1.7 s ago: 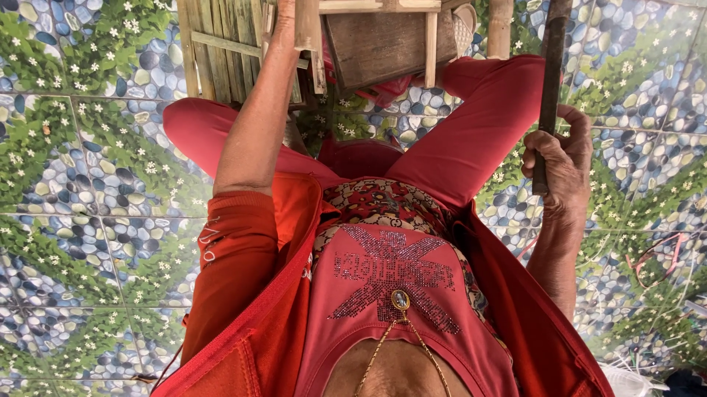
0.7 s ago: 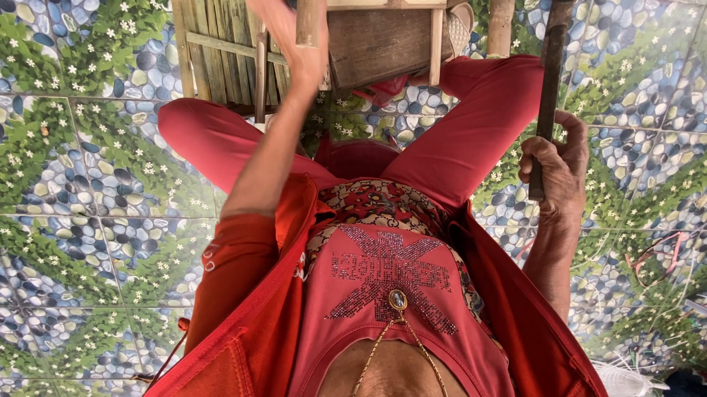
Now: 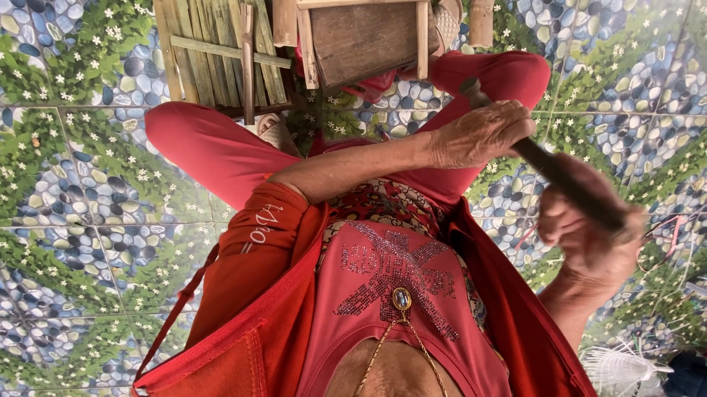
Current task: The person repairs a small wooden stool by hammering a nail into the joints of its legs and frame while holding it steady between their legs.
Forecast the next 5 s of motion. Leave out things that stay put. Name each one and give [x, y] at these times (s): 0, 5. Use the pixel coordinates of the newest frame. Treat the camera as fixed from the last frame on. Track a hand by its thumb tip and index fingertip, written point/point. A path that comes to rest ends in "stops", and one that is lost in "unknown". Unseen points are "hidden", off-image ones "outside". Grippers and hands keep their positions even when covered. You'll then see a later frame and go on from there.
claw hammer with dark handle: [541, 160] [578, 1]
small wooden stool: [367, 28] [341, 29]
left hand: [527, 144]/[524, 137] outside
right hand: [574, 208]/[558, 157] outside

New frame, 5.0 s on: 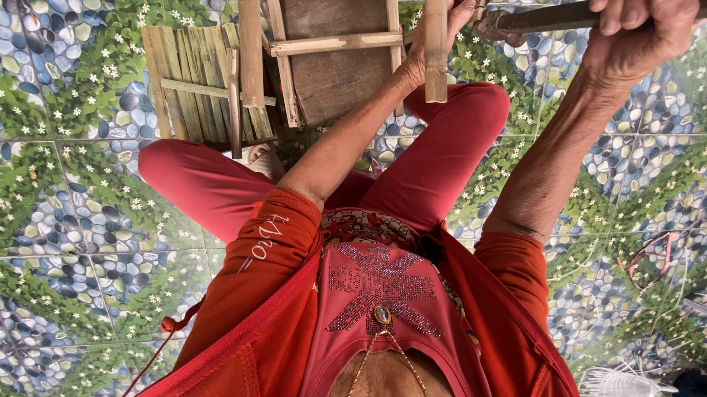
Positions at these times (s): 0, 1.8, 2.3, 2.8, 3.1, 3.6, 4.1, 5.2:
claw hammer with dark handle: [558, 18] [562, 39] [565, 40] [559, 37] [564, 37] [581, 57] [567, 61] [554, 54]
small metal nail: [477, 7] [475, 27] [474, 29] [471, 31] [472, 30] [484, 40] [473, 34] [459, 37]
left hand: [471, 2]/[469, 12] [470, 16]/[452, 25] [452, 10]/[441, 15] [466, 19]/[467, 26] [466, 20]/[473, 23] [478, 28]/[475, 39] [465, 25]/[468, 32] [456, 28]/[454, 38]
right hand: outside/[647, 15] [628, 14]/[615, 38] [662, 21]/[650, 38] [605, 11]/[604, 37] [651, 14]/[638, 42] [666, 26]/[638, 60] [623, 20]/[618, 38] [598, 18]/[594, 43]

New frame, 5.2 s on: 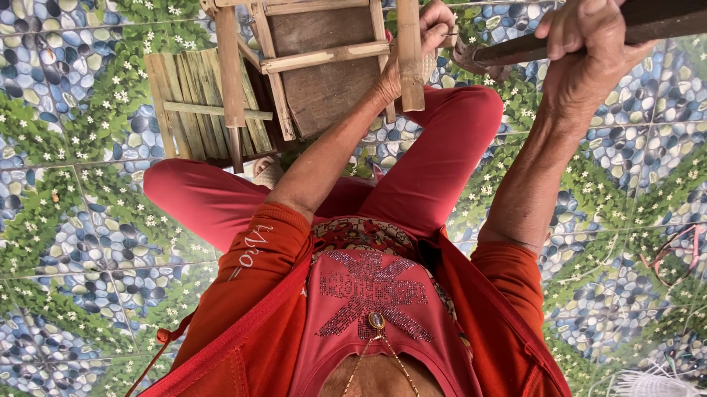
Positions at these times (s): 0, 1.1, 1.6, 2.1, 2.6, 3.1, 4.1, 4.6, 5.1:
claw hammer with dark handle: [547, 43] [566, 32] [557, 49] [528, 58] [517, 66] [512, 79] stops
small wooden stool: [323, 57] [325, 56] [321, 56] [311, 58] [307, 60] [306, 61] [304, 62] stops
small metal nail: [452, 34] [455, 40] [447, 39] [427, 34] [418, 31] [410, 32] [411, 40] hidden hidden
left hand: [448, 25]/[447, 36] [436, 22]/[423, 19] [445, 28]/[446, 36] [423, 26]/[430, 29] [416, 26]/[427, 29] [411, 26]/[425, 31] [411, 32]/[422, 42] [414, 35]/[424, 41] [404, 37]/[419, 39]
right hand: [588, 3]/[587, 29] [688, 8]/[668, 33] [603, 23]/[648, 3] [533, 44]/[558, 50] [525, 67]/[550, 69] [509, 80]/[538, 84] [516, 85]/[539, 89] [495, 90]/[517, 92] [523, 97]/[548, 100]

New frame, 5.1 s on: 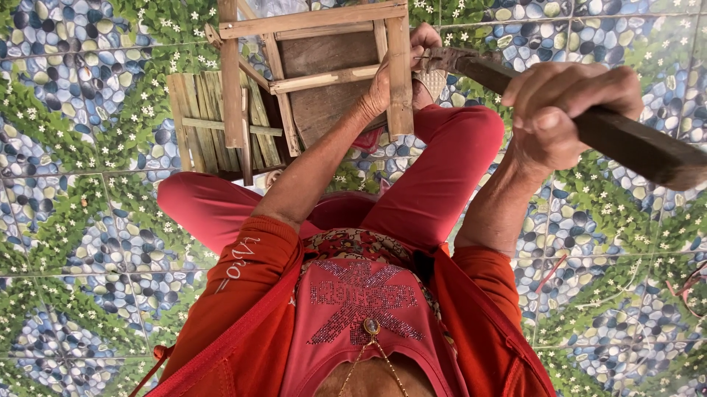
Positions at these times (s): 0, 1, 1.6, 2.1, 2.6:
claw hammer with dark handle: [530, 95] [588, 105] [499, 60] [506, 55] [512, 52]
small wooden stool: [323, 78] [329, 77] [335, 71] [333, 68] [334, 65]
left hand: [424, 50]/[438, 52] [448, 43]/[449, 61] [445, 43]/[440, 48] [448, 46]/[456, 19] [452, 45]/[451, 13]
right hand: [541, 108]/[567, 111] [629, 80]/[647, 85] [467, 56]/[471, 32] unknown

